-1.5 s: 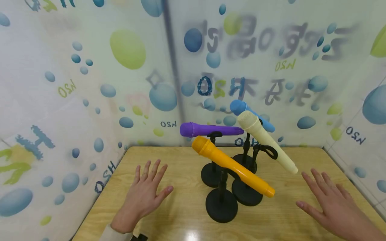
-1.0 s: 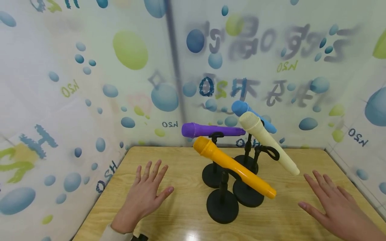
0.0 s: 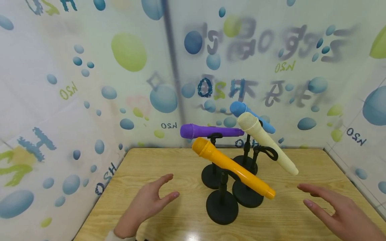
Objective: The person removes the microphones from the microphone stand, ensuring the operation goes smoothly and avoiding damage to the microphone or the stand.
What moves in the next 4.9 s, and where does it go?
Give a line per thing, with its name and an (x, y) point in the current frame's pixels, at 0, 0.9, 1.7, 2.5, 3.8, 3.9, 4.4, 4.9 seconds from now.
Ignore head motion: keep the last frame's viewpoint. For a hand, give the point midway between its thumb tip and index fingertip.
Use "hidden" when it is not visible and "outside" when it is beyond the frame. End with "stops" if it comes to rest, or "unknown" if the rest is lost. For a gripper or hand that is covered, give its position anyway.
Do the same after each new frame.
orange microphone: (232, 167) (232, 167) (232, 167) (232, 166) (232, 173) (232, 173) (233, 177) (235, 176)
black microphone stand: (223, 197) (223, 197) (223, 197) (223, 198) (226, 208) (226, 209) (228, 212) (230, 213)
left hand: (173, 184) (193, 191) (212, 196) (221, 194) (225, 204) (225, 205) (228, 209) (229, 210)
right hand: (297, 194) (278, 187) (253, 177) (243, 173) (232, 173) (231, 174) (222, 178) (217, 178)

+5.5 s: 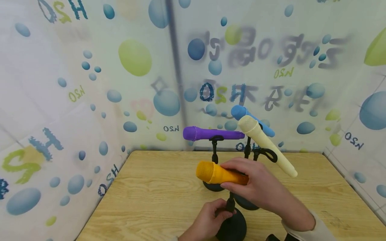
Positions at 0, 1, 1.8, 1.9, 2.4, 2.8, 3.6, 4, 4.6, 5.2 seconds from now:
orange microphone: (235, 177) (235, 178) (233, 177) (232, 177) (230, 176) (227, 175) (220, 173) (218, 172) (214, 172) (210, 171)
right hand: (217, 176) (214, 177) (212, 176) (211, 175) (209, 175) (205, 174) (198, 172) (195, 172) (191, 171) (187, 170)

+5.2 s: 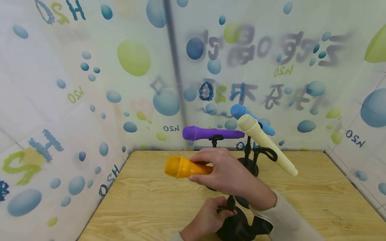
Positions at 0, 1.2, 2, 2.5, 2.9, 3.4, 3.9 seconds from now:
orange microphone: (210, 171) (196, 170) (186, 170) (187, 169) (202, 166) (225, 167) (245, 165)
right hand: (186, 171) (174, 169) (162, 171) (164, 170) (177, 166) (198, 166) (222, 160)

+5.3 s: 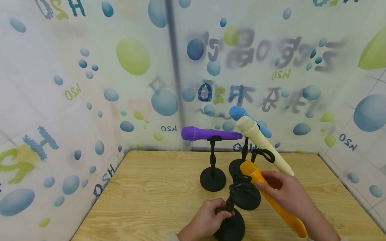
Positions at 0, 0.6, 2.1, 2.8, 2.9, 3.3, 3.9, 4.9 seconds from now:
orange microphone: (273, 199) (278, 207) (284, 208) stops
right hand: (255, 179) (262, 186) (275, 189) (276, 194) (276, 194) (279, 194) (288, 189) (236, 201)

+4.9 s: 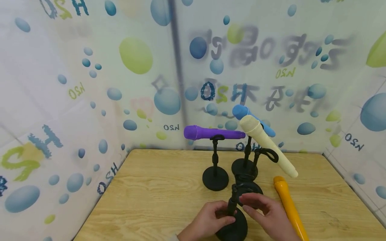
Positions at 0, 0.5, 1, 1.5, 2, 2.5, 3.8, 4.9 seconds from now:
black microphone stand: (232, 212) (232, 211) (232, 211) (232, 210) (231, 211) (231, 212) (218, 207) (181, 196)
left hand: (233, 214) (233, 213) (233, 213) (234, 210) (233, 214) (233, 215) (219, 210) (183, 199)
right hand: (239, 200) (226, 201) (225, 201) (224, 199) (227, 198) (229, 200) (226, 197) (204, 194)

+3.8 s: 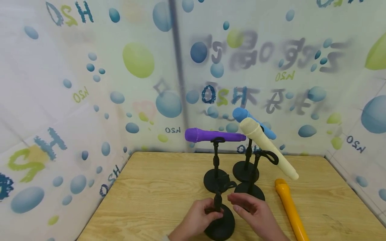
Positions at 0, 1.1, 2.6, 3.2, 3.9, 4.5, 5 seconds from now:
black microphone stand: (219, 210) (182, 198) (149, 195) (152, 183) (153, 171) stops
left hand: (220, 212) (184, 201) (149, 197) (151, 184) (151, 172) stops
right hand: (227, 199) (205, 196) (184, 200) (184, 200) (181, 195) (186, 190) (190, 188)

